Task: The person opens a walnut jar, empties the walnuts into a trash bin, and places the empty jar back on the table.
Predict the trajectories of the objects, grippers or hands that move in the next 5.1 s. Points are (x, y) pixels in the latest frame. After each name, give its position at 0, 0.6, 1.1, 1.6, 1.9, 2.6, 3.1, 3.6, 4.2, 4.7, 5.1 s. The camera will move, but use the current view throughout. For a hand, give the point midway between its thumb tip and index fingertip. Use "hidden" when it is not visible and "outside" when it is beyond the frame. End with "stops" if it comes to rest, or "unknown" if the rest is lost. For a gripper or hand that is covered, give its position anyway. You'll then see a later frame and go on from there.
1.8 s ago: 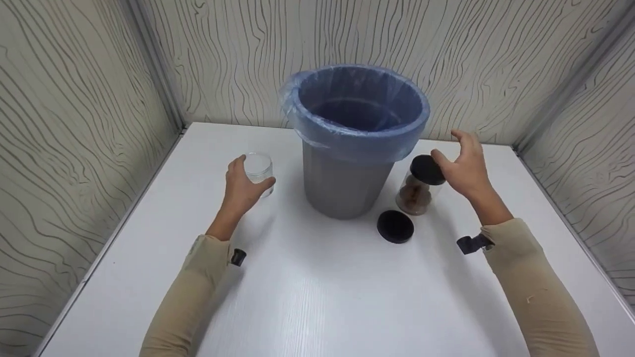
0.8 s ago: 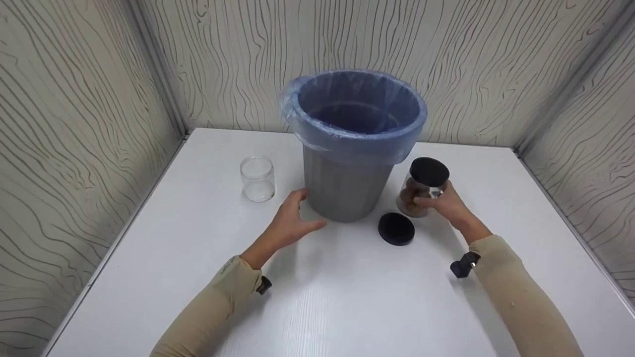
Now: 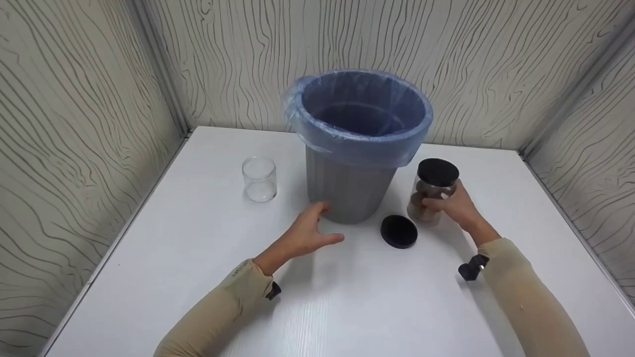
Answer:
large clear plastic jar: (432, 195) (436, 204) (415, 222) (396, 238) (390, 242) (380, 245) (374, 245) (370, 233) (373, 233) stops
black round lid: (438, 172) (442, 177) (410, 195) (380, 212) (369, 216) (358, 217) (351, 217) (348, 209) (350, 212) stops
bunch of brown walnuts: (428, 204) (433, 211) (417, 233) (402, 244) (396, 247) (381, 251) (376, 250) (372, 237) (376, 239) stops
left hand: (345, 228) (358, 226) (367, 217) (375, 220) (378, 224) (375, 225) (369, 222) (364, 214) stops
right hand: (438, 196) (441, 203) (421, 220) (398, 239) (389, 242) (380, 244) (376, 250) (372, 245) stops

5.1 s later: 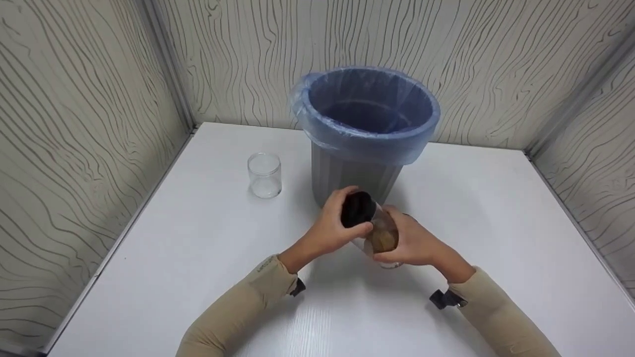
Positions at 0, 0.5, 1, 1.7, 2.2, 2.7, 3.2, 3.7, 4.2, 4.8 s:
large clear plastic jar: (380, 233) (383, 239) (382, 238) (385, 238) (385, 244) (383, 238) (380, 230) (380, 224) (381, 221) (383, 220)
black round lid: (357, 210) (359, 217) (358, 218) (361, 216) (360, 221) (359, 217) (354, 210) (352, 206) (349, 208) (340, 212)
left hand: (372, 214) (375, 225) (379, 225) (380, 225) (380, 233) (379, 228) (374, 218) (371, 214) (369, 215) (359, 221)

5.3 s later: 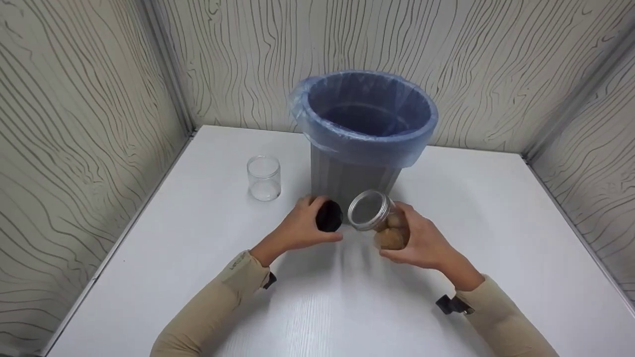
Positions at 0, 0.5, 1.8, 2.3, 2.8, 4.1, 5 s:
large clear plastic jar: (382, 221) (381, 222) (377, 222) (376, 222) (376, 222) (378, 220) (390, 211)
black round lid: (327, 216) (320, 221) (285, 220) (281, 217) (281, 217) (284, 226) (284, 226)
bunch of brown walnuts: (392, 233) (391, 234) (388, 234) (387, 235) (388, 235) (389, 235) (401, 224)
left hand: (343, 225) (335, 231) (298, 231) (295, 227) (295, 227) (322, 117) (326, 112)
right hand: (391, 237) (392, 237) (388, 238) (387, 238) (388, 237) (388, 237) (401, 228)

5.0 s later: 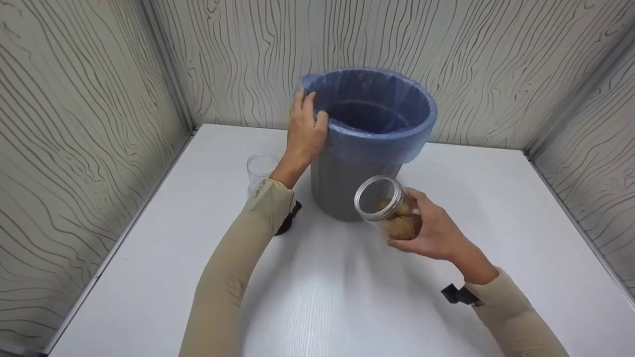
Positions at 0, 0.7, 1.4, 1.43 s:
large clear plastic jar: (390, 208) (427, 165) (457, 113) (457, 112)
bunch of brown walnuts: (401, 221) (436, 179) (466, 130) (465, 129)
right hand: (401, 226) (440, 184) (468, 135) (468, 135)

